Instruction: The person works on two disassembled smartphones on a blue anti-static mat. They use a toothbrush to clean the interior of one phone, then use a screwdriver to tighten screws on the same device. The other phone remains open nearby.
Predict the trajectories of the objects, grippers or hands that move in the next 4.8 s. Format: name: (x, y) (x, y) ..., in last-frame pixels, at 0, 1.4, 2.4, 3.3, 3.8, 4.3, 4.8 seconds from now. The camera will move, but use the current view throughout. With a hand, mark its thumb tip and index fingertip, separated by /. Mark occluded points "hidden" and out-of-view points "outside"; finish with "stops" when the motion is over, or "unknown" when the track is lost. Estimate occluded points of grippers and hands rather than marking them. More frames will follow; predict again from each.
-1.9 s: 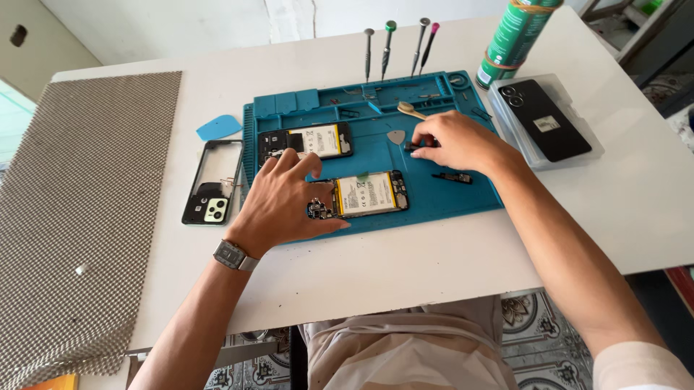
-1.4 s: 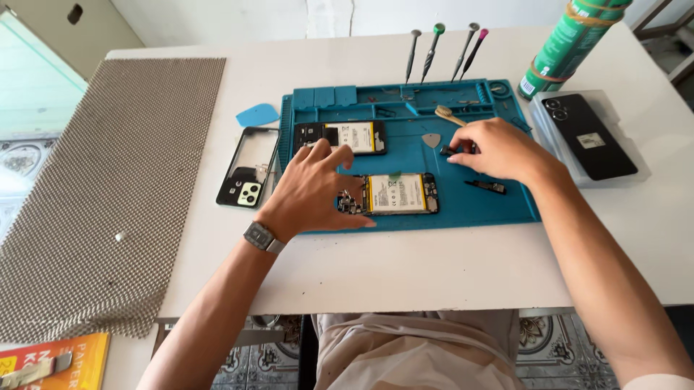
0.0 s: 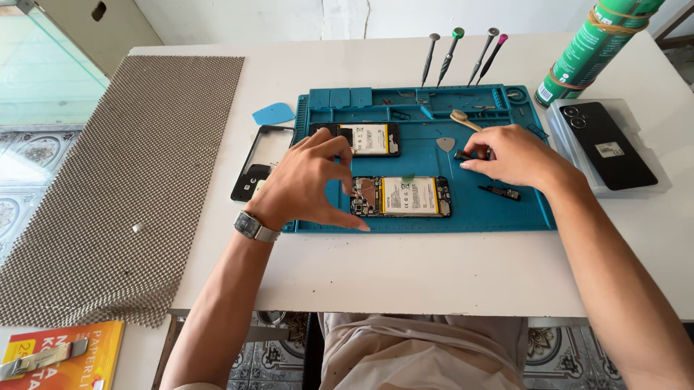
black phone housing frame with camera lenses: (264, 163) (264, 163) (270, 144) (415, 174) (412, 179) (398, 171) (394, 176)
left hand: (364, 233)/(341, 196) (271, 120)/(274, 133) (286, 154)/(247, 146) (389, 197)/(391, 141) (375, 170)/(377, 153) (372, 206)/(361, 145) (374, 216)/(358, 155)
right hand: (466, 169)/(470, 156) (464, 169)/(470, 157) (464, 169)/(471, 156) (436, 154)/(434, 162) (428, 173)/(423, 169) (486, 115)/(426, 156) (423, 203)/(423, 145)

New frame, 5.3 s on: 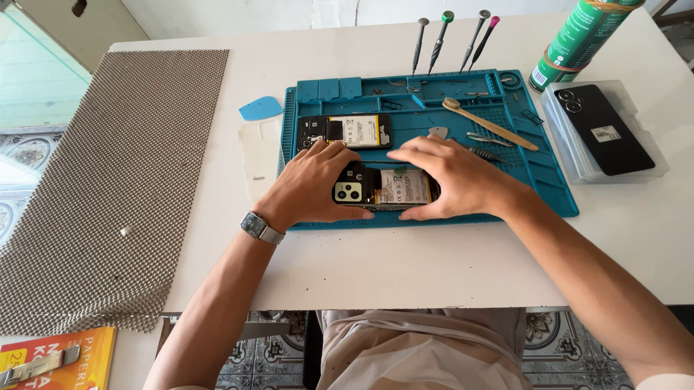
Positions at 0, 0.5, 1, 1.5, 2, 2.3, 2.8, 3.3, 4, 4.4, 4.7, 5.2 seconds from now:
left hand: (369, 223)/(353, 162) (360, 217)/(355, 166) (359, 213)/(356, 163) (360, 215)/(357, 163) stops
right hand: (405, 222)/(392, 156) (402, 221)/(387, 176) (389, 231)/(378, 207) (385, 227)/(378, 206) (382, 227)/(379, 204) (380, 230)/(376, 205) (379, 230)/(374, 207) (381, 230)/(376, 209) (382, 229)/(374, 209) (382, 234)/(373, 208) (377, 231)/(377, 205) (374, 233)/(378, 207)

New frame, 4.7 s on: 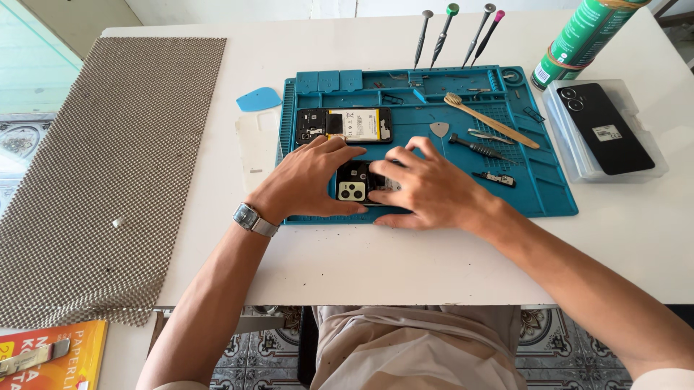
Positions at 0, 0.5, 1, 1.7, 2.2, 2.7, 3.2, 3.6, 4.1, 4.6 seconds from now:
black phone housing frame with camera lenses: (382, 182) (378, 184) (391, 187) (397, 183) stops
wooden toothbrush: (492, 121) (492, 121) (492, 121) (489, 117) (472, 162) (485, 161) (517, 138) (502, 147) (505, 144) (509, 150)
small black phone speaker module: (496, 178) (496, 178) (496, 178) (496, 178) (496, 178) (496, 178) (499, 178) (502, 183) (496, 192) (513, 193)
left hand: (361, 214)/(361, 148) (360, 215)/(362, 152) (364, 217)/(363, 153) (369, 210)/(366, 159) (370, 212)/(367, 161) (370, 212)/(364, 160) (371, 213)/(367, 159) (374, 213)/(372, 156) (375, 208)/(372, 156) (375, 206)/(372, 156)
right hand: (378, 227)/(378, 200) (374, 228)/(378, 202) (432, 162)/(445, 148) (489, 127)/(494, 124) (475, 165)/(471, 166) (485, 172)/(490, 169) (501, 177)/(507, 168) (497, 181)/(505, 172) (491, 187)/(499, 171) (507, 185)/(506, 168)

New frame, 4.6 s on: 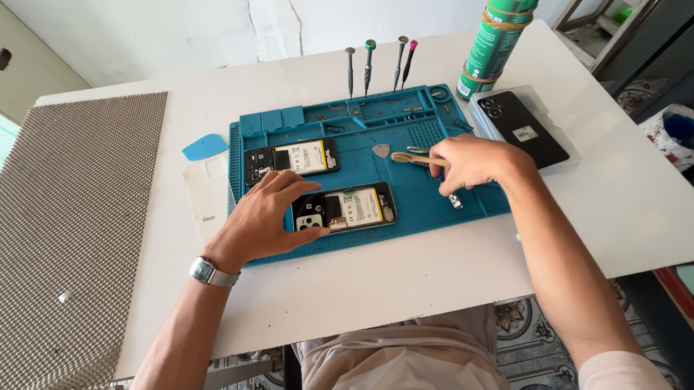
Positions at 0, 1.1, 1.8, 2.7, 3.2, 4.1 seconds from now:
wooden toothbrush: (439, 163) (404, 158) (424, 145) (407, 160) (402, 153) (402, 150)
small black phone speaker module: (453, 199) (380, 171) (373, 172) (371, 177) (380, 168) (380, 165)
left hand: (324, 234)/(315, 187) (364, 167)/(365, 168) (360, 168)/(360, 169) (361, 178)/(360, 170) (369, 243)/(350, 183) (368, 240)/(355, 182)
right hand: (446, 193)/(442, 178) (382, 190)/(385, 171) (410, 165)/(413, 164) (382, 189)/(378, 174) (383, 172)/(375, 158) (381, 172)/(385, 164)

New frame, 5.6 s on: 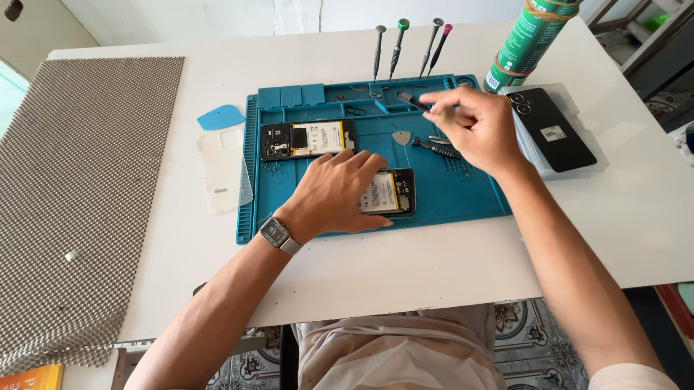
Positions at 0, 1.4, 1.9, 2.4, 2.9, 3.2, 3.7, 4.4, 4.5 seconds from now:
wooden toothbrush: (449, 113) (419, 177) (451, 128) (441, 121) (422, 148) (420, 150) stops
small black phone speaker module: (413, 101) (381, 118) (391, 126) (405, 150) (404, 187) stops
right hand: (431, 110)/(432, 112) (402, 149)/(398, 143) (411, 125)/(415, 119) (418, 132)/(419, 130) (404, 166)/(402, 164) (402, 166)/(398, 165) (402, 166)/(399, 164) (406, 173)/(398, 167) (406, 173)/(397, 167)

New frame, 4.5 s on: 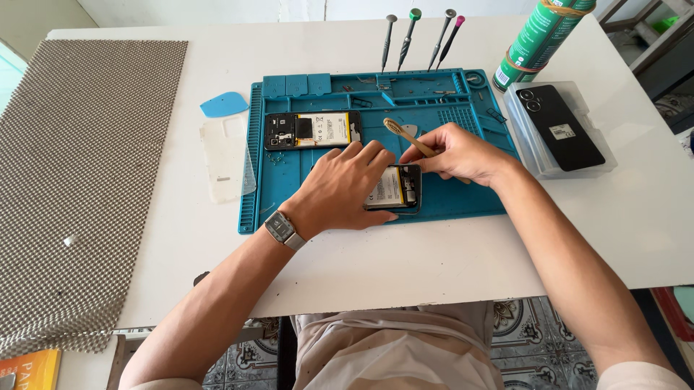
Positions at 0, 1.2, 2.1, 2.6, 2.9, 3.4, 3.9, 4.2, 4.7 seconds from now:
wooden toothbrush: (426, 149) (424, 152) (427, 152) (424, 155) (425, 158) (425, 151) (422, 153) (425, 155) (421, 166)
left hand: (392, 221)/(387, 163) (391, 220)/(385, 166) (395, 221)/(390, 165) (394, 221)/(383, 167) (393, 220)/(385, 163) (394, 217)/(386, 162) (397, 215)/(389, 161) (347, 224)/(344, 156) (330, 223)/(331, 165)
right hand: (413, 169)/(404, 162) (404, 183)/(406, 169) (407, 186)/(406, 171) (410, 196)/(407, 171) (411, 204)/(410, 171) (415, 176)/(405, 163) (408, 173)/(409, 165) (408, 174)/(411, 166) (411, 217)/(406, 168)

